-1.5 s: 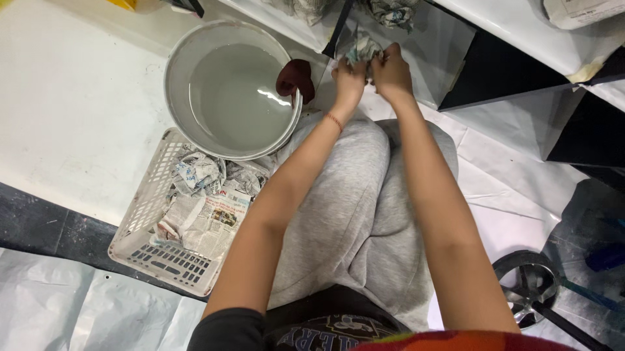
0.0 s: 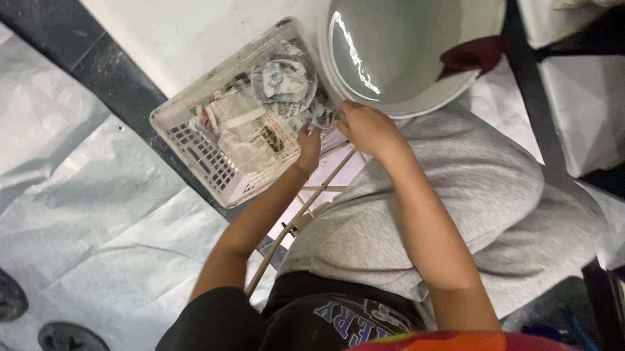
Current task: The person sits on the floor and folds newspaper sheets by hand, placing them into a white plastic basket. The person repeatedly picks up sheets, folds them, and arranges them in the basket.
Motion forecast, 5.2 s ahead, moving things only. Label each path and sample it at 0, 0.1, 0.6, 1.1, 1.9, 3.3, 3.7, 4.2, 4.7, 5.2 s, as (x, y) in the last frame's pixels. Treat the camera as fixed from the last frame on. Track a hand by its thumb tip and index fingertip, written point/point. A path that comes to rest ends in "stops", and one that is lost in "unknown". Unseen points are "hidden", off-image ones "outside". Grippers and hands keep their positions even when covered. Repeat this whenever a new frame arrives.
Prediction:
crumpled newspaper bundle with blue print: hidden hidden hidden (607, 76) (550, 128) (298, 130) (288, 128) stops
left hand: (318, 126)/(307, 121) (326, 133)/(319, 122) (608, 118)/outside (607, 79)/(612, 55) (572, 116)/(588, 113) (287, 134)/(273, 130) (340, 151)/(329, 122) (583, 124)/(624, 91) (611, 94)/outside (621, 115)/(611, 109)
right hand: (336, 124)/(340, 111) (344, 124)/(348, 114) outside outside (620, 121)/outside (295, 139)/(287, 113) (333, 139)/(335, 131) outside outside outside

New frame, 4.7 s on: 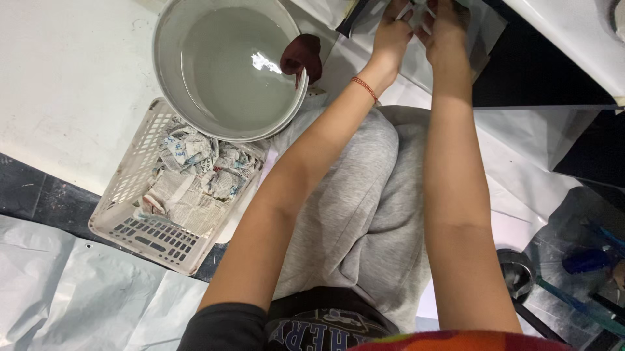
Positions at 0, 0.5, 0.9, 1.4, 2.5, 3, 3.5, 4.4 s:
pale crumpled newspaper bundle: (420, 15) (410, 49) (257, 171) (213, 193) (214, 182) (214, 182) (214, 182) hidden
crumpled newspaper bundle with green print: hidden hidden hidden hidden hidden hidden (417, 35) (205, 193)
left hand: (405, 29)/outside (390, 50)/(394, 46) (248, 171)/(247, 163) (210, 204)/(217, 208) (390, 93)/(377, 43) unknown
right hand: outside (419, 73)/(426, 67) (269, 179)/(287, 168) (215, 185)/(216, 181) (391, 30)/(388, 24) unknown

